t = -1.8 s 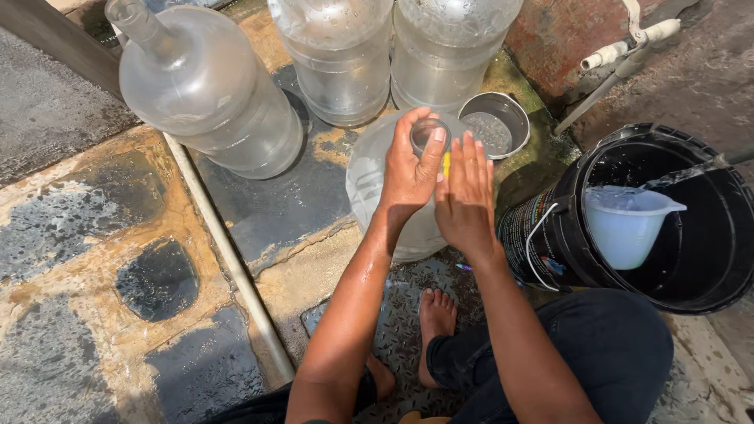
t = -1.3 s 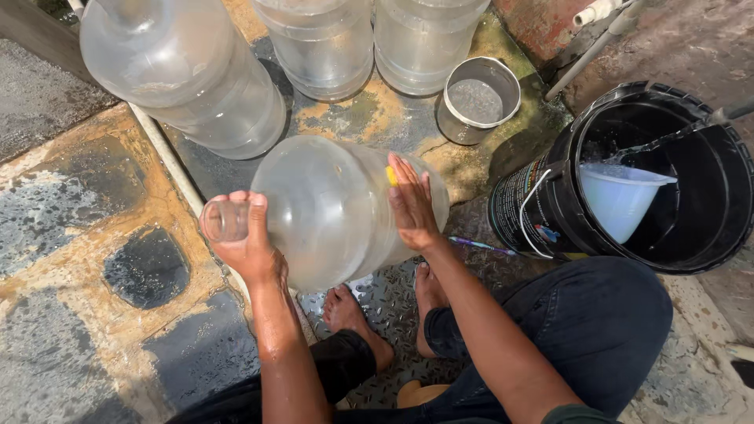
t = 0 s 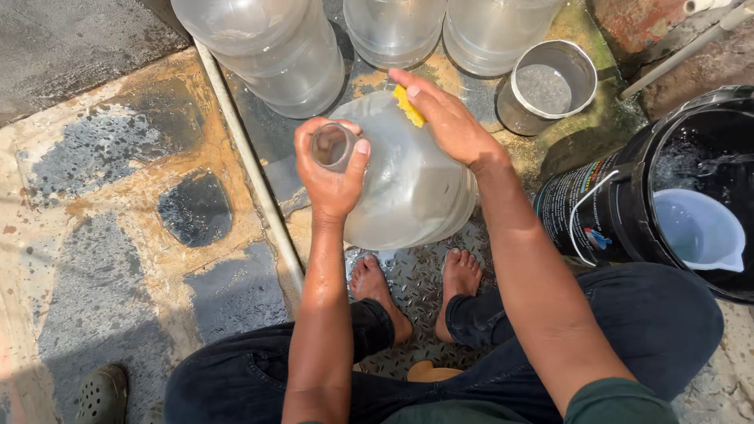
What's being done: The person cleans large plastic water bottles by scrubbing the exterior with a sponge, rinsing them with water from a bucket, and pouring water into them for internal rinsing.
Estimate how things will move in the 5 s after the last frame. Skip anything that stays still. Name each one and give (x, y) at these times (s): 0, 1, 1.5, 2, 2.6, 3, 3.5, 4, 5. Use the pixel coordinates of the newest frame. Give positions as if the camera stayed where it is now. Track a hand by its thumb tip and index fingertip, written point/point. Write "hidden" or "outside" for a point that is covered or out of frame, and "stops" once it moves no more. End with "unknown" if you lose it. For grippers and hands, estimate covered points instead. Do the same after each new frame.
large clear plastic water bottle: (395, 174) (385, 218) (386, 224) (396, 208) (421, 188) (361, 206) (381, 217) (373, 217) (380, 185)
yellow sponge: (409, 106) (379, 194) (386, 187) (491, 167) (466, 164) (448, 161) (462, 163) (474, 164) (492, 170)
left hand: (363, 144)/(330, 125) (289, 224)/(272, 216) (278, 236)/(261, 224) (311, 203)/(288, 197) (460, 156)/(424, 141) (271, 205)/(253, 212) (277, 231)/(259, 218) (264, 222)/(254, 218) (277, 218)/(269, 216)
right hand: (418, 107)/(399, 87) (392, 220)/(392, 183) (395, 211)/(395, 178) (491, 170)/(491, 153) (431, 226)/(444, 194) (451, 169)/(447, 150) (475, 148)/(471, 145) (471, 165)/(472, 168) (485, 164)/(490, 167)

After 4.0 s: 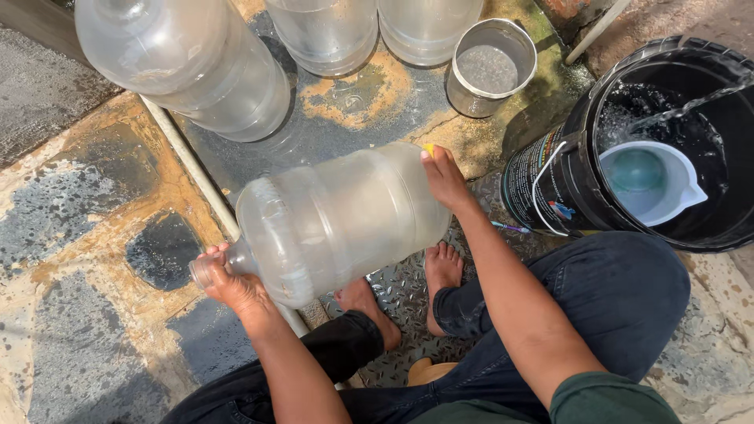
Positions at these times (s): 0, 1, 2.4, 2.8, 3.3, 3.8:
large clear plastic water bottle: (336, 224) (335, 192) (368, 197) (355, 161) (331, 200) (324, 212)
yellow sponge: (428, 150) (448, 151) (412, 130) (402, 141) (389, 154) (402, 130)
left hand: (220, 255)/(210, 253) (231, 250)/(223, 249) (254, 214)/(244, 216) (386, 114)/(340, 103) (238, 230)/(214, 234) (224, 270)/(201, 269)
right hand: (424, 152)/(427, 153) (438, 148)/(446, 147) (405, 136)/(412, 117) (361, 243)/(371, 190) (396, 158)/(390, 133) (393, 140)/(400, 121)

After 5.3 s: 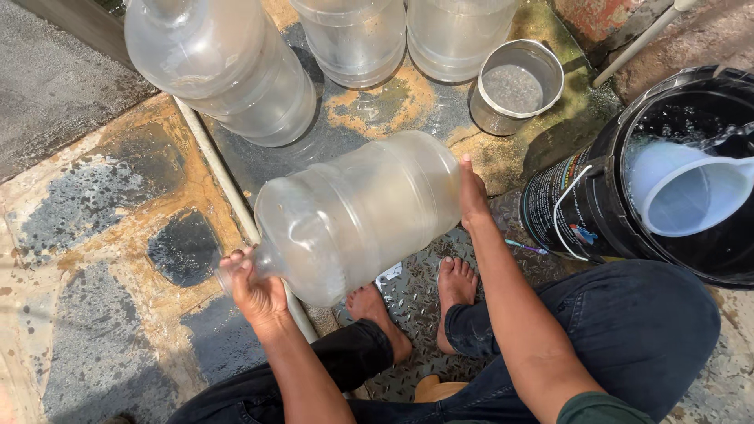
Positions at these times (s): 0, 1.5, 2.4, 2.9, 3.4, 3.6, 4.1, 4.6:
large clear plastic water bottle: (351, 218) (373, 203) (369, 172) (369, 182) (384, 178) (386, 170) (376, 173) (354, 176)
yellow sponge: hidden (383, 130) (719, 165) outside (692, 16) outside (690, 35) (573, 152)
pale blue plastic jug: (693, 188) (693, 188) (669, 154) (708, 193) (561, 98) (507, 40) (632, 45) (694, 171)
left hand: (243, 261)/(226, 256) (281, 198)/(273, 197) (380, 125)/(338, 112) (388, 133)/(351, 113) (470, 120)/(441, 71) (472, 117)/(441, 59) (443, 108)/(413, 72) (382, 123)/(350, 100)
right hand: (467, 155)/(442, 170) (393, 136)/(383, 126) (688, 163)/(727, 155) outside (685, 41)/outside outside (695, 69)/(690, 13) (555, 147)/(561, 128)

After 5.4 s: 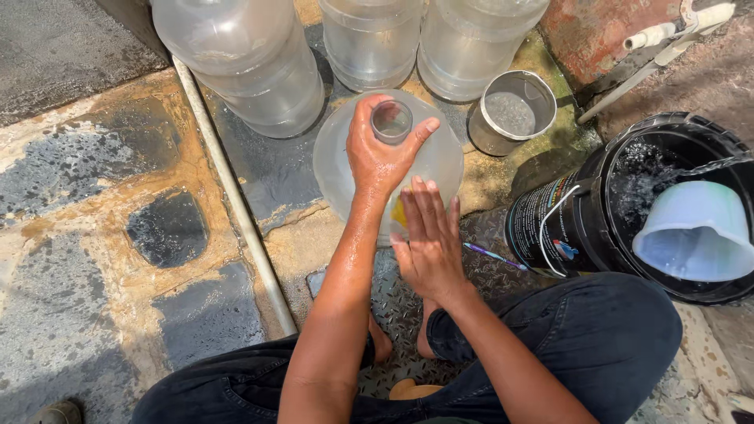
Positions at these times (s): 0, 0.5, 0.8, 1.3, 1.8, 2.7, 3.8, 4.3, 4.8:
large clear plastic water bottle: (389, 165) (356, 185) (357, 209) (357, 198) (352, 195) (368, 213) (345, 216) (388, 168) (386, 183)
yellow sponge: (401, 212) (431, 159) (337, 179) (329, 164) hidden hidden hidden hidden (423, 139)
left hand: (434, 116)/(394, 101) (267, 197)/(238, 193) (256, 234)/(229, 219) (256, 240)/(226, 218) (242, 235)/(214, 216) (271, 242)/(246, 221) (224, 229)/(206, 220) (417, 120)/(385, 105) (383, 190)/(367, 158)
right hand: (398, 221)/(410, 181) (431, 168)/(433, 146) (348, 222)/(345, 179) (327, 228)/(316, 188) (350, 195)/(351, 155) (467, 170)/(443, 181) (420, 142)/(419, 137) (401, 170)/(404, 122) (423, 153)/(426, 123)

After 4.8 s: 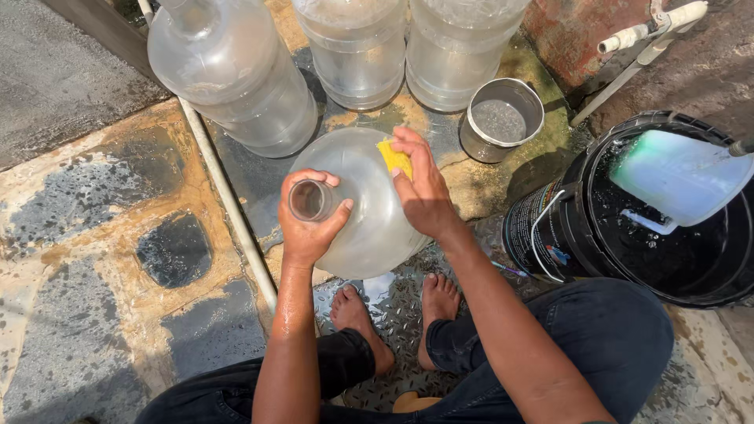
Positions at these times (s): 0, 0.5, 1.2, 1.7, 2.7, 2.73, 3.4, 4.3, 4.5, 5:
large clear plastic water bottle: (359, 203) (347, 222) (339, 228) (355, 233) (339, 229) (342, 232) (340, 256) (408, 174) (350, 140) (357, 87)
yellow sponge: (395, 158) (393, 172) (379, 182) (344, 164) (423, 172) (427, 171) hidden (586, 55) (684, 12) hidden
left hand: (358, 210)/(339, 180) (330, 232)/(300, 211) (309, 241)/(279, 220) (343, 250)/(317, 226) (260, 245)/(226, 236) (259, 252)/(227, 242) (244, 260)/(215, 249) (337, 317)/(329, 281) (369, 258)/(358, 228) (386, 181)/(376, 166)
right hand: (396, 171)/(396, 142) (398, 201)/(390, 178) (383, 201)/(374, 182) (339, 189)/(336, 159) (425, 180)/(422, 165) (420, 179)/(418, 165) (434, 209)/(432, 226) (555, 56)/(552, 49) (641, 13)/outside (386, 184)/(375, 188)

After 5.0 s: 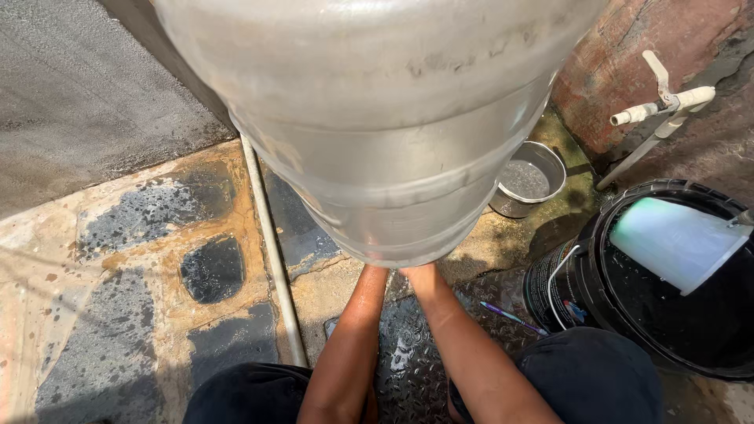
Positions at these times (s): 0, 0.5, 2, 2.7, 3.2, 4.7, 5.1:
large clear plastic water bottle: (383, 118) (295, 123) (315, 136) (377, 183) (407, 205) (395, 197) (363, 207)
yellow sponge: hidden hidden (543, 182) (637, 229) (702, 261) outside (413, 164)
pale blue plastic jug: (677, 241) (677, 241) (677, 241) (698, 212) (665, 248) (677, 250) (672, 294)
left hand: (405, 203)/(396, 190) (397, 203)/(388, 193) (350, 189)/(342, 181) (277, 212)/(285, 192) (417, 195)/(413, 149) (475, 161)/(457, 130) (403, 158)/(373, 133)
right hand: (401, 208)/(391, 212) (390, 192)/(383, 196) (548, 196)/(544, 188) (743, 249)/(705, 222) (690, 252)/(701, 229) (747, 223)/outside (408, 171)/(408, 138)

